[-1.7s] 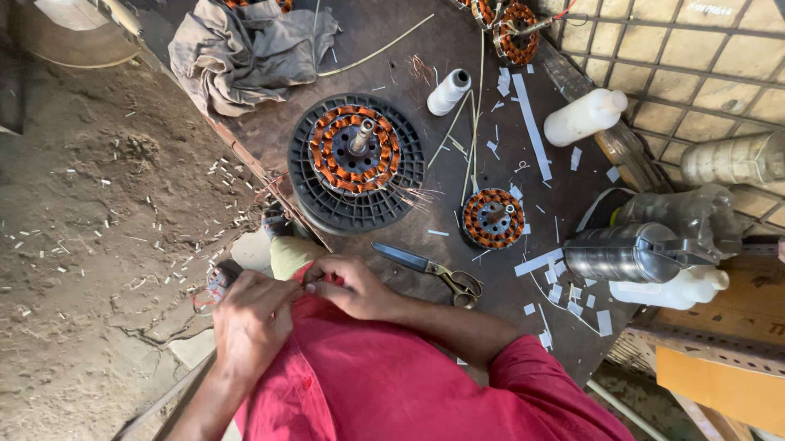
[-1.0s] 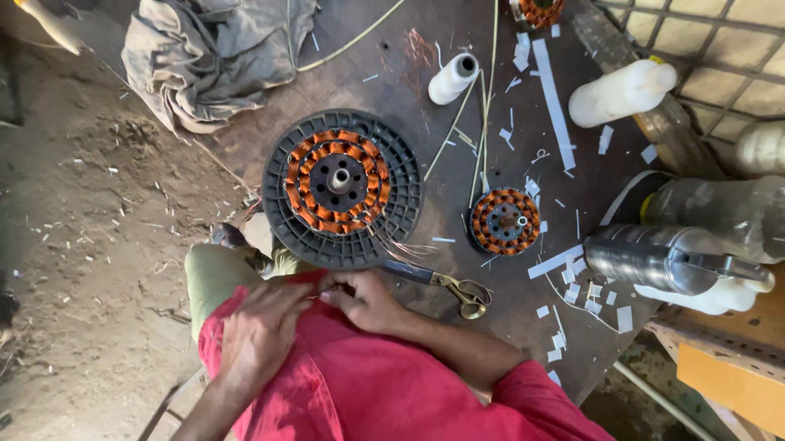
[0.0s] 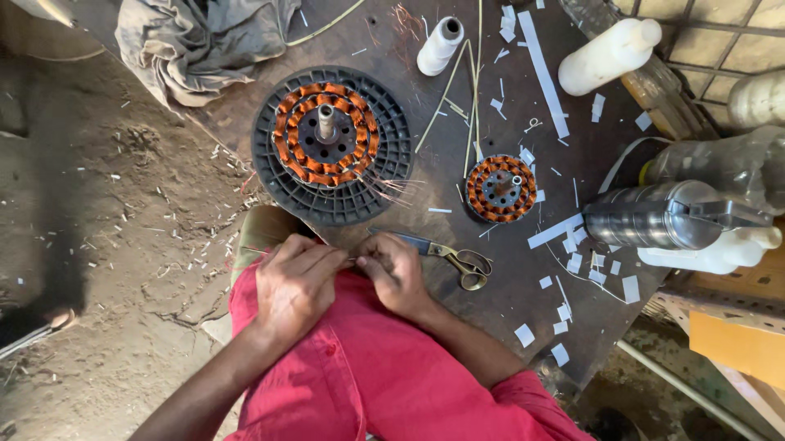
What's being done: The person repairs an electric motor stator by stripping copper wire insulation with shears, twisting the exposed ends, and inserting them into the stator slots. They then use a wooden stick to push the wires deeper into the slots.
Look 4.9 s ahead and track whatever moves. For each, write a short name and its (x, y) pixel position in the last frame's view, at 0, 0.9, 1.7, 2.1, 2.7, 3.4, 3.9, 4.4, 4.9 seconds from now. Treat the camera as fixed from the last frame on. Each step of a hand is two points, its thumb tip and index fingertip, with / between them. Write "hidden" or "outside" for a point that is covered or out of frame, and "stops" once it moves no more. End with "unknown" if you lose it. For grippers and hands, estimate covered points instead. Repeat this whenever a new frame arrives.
bunch of red and black lead wires: (347, 260) (333, 258) hidden hidden hidden (338, 294) (340, 289) (358, 287) (466, 211)
left hand: (328, 264)/(340, 249) (332, 263)/(338, 254) (175, 279)/(182, 293) (98, 308)/(114, 322) (202, 352)/(224, 358) (294, 325)/(333, 309) (325, 315)/(318, 291) (348, 297)/(327, 235) (400, 296)/(394, 218)
right hand: (364, 256)/(363, 255) (404, 229)/(403, 223) (241, 367)/(221, 335) outside (222, 432)/(200, 422) (340, 308)/(345, 293) (327, 299)/(346, 279) (376, 287)/(367, 277) (477, 217)/(465, 210)

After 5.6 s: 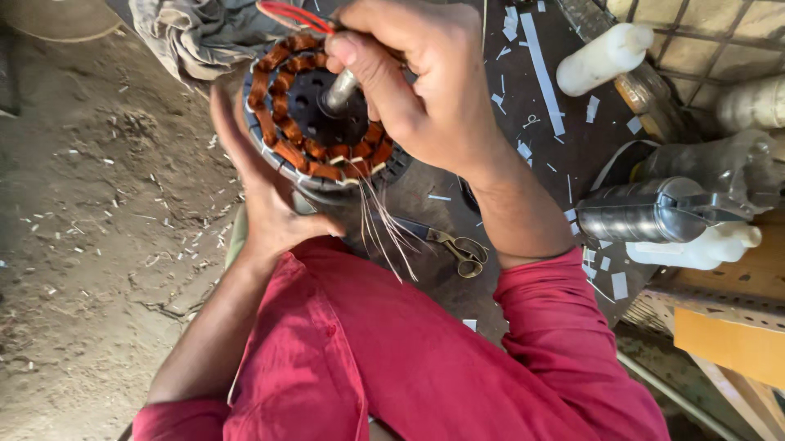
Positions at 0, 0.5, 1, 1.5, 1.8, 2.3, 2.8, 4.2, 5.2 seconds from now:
large copper-wound stator with steel shaft: (324, 108) (342, 162) (343, 173) (338, 182) (322, 201) (345, 208) (357, 213) (339, 186) (338, 187)
bunch of red and black lead wires: (307, 18) (443, 325) (432, 303) (508, 237) (507, 162) (514, 130) (523, 146) (466, 113) (468, 85)
left hand: (333, 236)/(237, 121) (317, 203)/(352, 186) (338, 224)/(353, 199) (364, 269)/(369, 208) (372, 291)/(264, 127) (394, 311)/(291, 129) (401, 311)/(308, 136) (334, 248)/(353, 173) (362, 291)/(303, 135)
right hand: (350, 51)/(352, 52) (422, 279)/(445, 289) (406, 270)/(416, 272) (495, 212)/(489, 205) (524, 147)/(537, 139) (533, 102)/(542, 99) (482, 159)/(506, 134) (508, 145)/(503, 138) (421, 248)/(413, 209)

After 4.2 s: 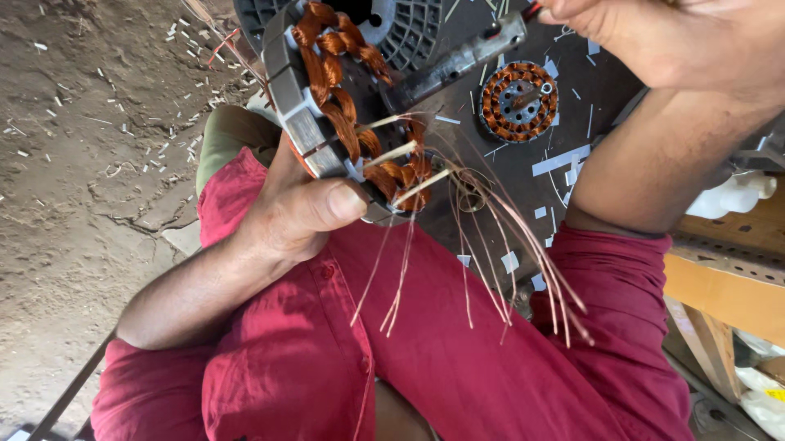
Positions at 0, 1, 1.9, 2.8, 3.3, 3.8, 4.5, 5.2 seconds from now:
large copper-wound stator with steel shaft: (353, 110) (353, 111) (352, 144) (371, 166) (340, 134) (363, 131) (390, 77) (374, 21)
bunch of red and black lead wires: (531, 11) outside outside outside (526, 7) (570, 12) (575, 3) outside
brass-handled shears: (461, 181) hidden (544, 186) (563, 208) (535, 148) (457, 209) (481, 235) (481, 235)
left hand: (347, 202)/(367, 88) (381, 257)/(298, 23) (446, 265)/(216, 50) (485, 245)/(199, 97) (312, 245)/(349, 196) (291, 121)/(374, 35) (306, 107)/outside (367, 43)/(361, 5)
right hand: (580, 66)/(577, 54) (431, 184)/(427, 139) (497, 188)/(557, 179) (499, 188)/(566, 168) (488, 152)/(531, 169) (454, 225)/(457, 204) (454, 43)/(446, 34) outside

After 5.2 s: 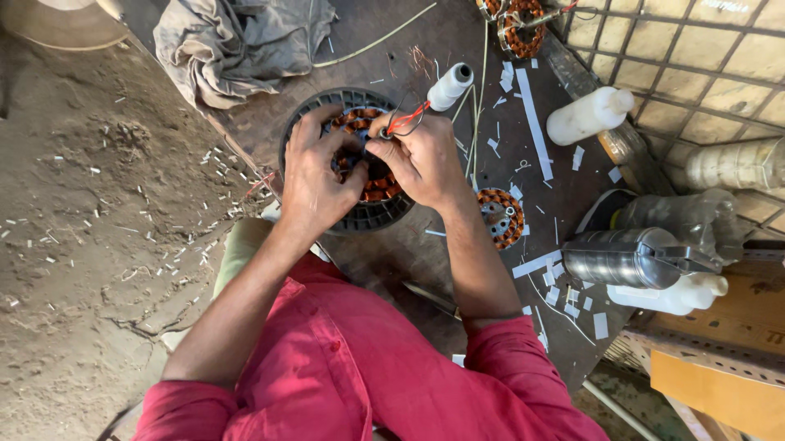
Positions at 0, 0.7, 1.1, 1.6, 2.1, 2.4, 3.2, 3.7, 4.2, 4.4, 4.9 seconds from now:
large copper-wound stator with steel shaft: (362, 157) (367, 156) (371, 155) (373, 161) (374, 155) (371, 161) (371, 175) stops
bunch of red and black lead wires: (402, 123) (399, 136) (389, 136) (387, 144) (386, 141) (374, 178) (374, 192) (393, 198) (387, 198) (397, 196) (388, 192)
left hand: (358, 169)/(353, 148) (361, 174)/(356, 156) (362, 178)/(359, 162) (359, 184)/(362, 176) (372, 194)/(369, 183) (353, 218)/(334, 97) (379, 226)/(333, 143) (378, 240)/(341, 155) (391, 211)/(389, 198) (396, 210)/(386, 204) (391, 200)/(386, 189)
right hand: (368, 141)/(378, 137) (385, 131)/(388, 125) (393, 132)/(397, 129) (397, 141)/(397, 138) (372, 195)/(375, 180) (364, 189)/(369, 183) (367, 203)/(372, 205) (390, 201)/(393, 197) (394, 203)/(395, 194) (408, 189)/(412, 182) (381, 205)/(390, 195)

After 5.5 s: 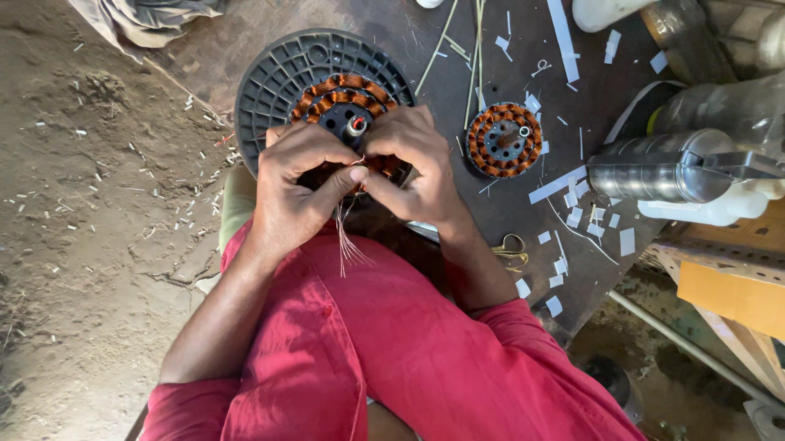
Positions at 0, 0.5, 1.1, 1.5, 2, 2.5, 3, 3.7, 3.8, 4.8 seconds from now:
bunch of red and black lead wires: (359, 159) (363, 153) (366, 154) (362, 159) (353, 151) (357, 146) (354, 143) (352, 150) (345, 148) (366, 153)
left hand: (365, 171)/(353, 166) (363, 183)/(350, 179) (368, 177)/(357, 166) (360, 186)/(349, 180) (353, 194)/(341, 196) (358, 161)/(353, 153) (341, 163)/(330, 167) (349, 164)/(339, 166) (337, 159)/(331, 159) (315, 175)/(347, 156)
right hand: (372, 175)/(379, 156) (374, 139)/(377, 132) (365, 175)/(372, 159) (375, 147)/(381, 139) (378, 129)/(381, 127) (351, 171)/(370, 153) (369, 139)/(383, 136) (334, 186)/(343, 183) (336, 188)/(343, 181) (351, 190)/(351, 191)

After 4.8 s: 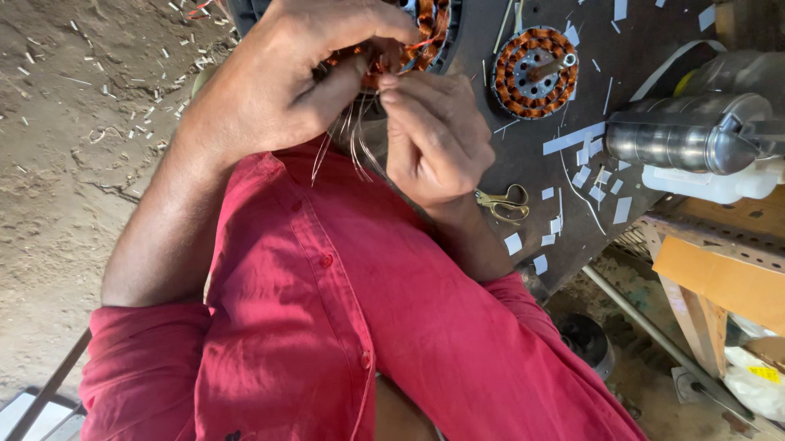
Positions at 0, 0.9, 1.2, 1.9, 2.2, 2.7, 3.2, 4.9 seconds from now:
bunch of red and black lead wires: (420, 43) (402, 64) (394, 56) (389, 47) (389, 41) (390, 38) (369, 44) (383, 78)
left hand: (344, 64)/(395, 40) (383, 66)/(384, 27) (358, 51)/(354, 24) (332, 10)/(330, 14) (304, 45)/(304, 45) (280, 53)/(284, 52) (266, 54)/(261, 56) (351, 146)/(262, 18)
right hand: (386, 93)/(391, 93) (370, 77)/(424, 11) (389, 68)/(426, 25) (401, 85)/(403, 74) (419, 77)/(424, 72) (436, 75)/(443, 63) (452, 108)/(442, 61) outside

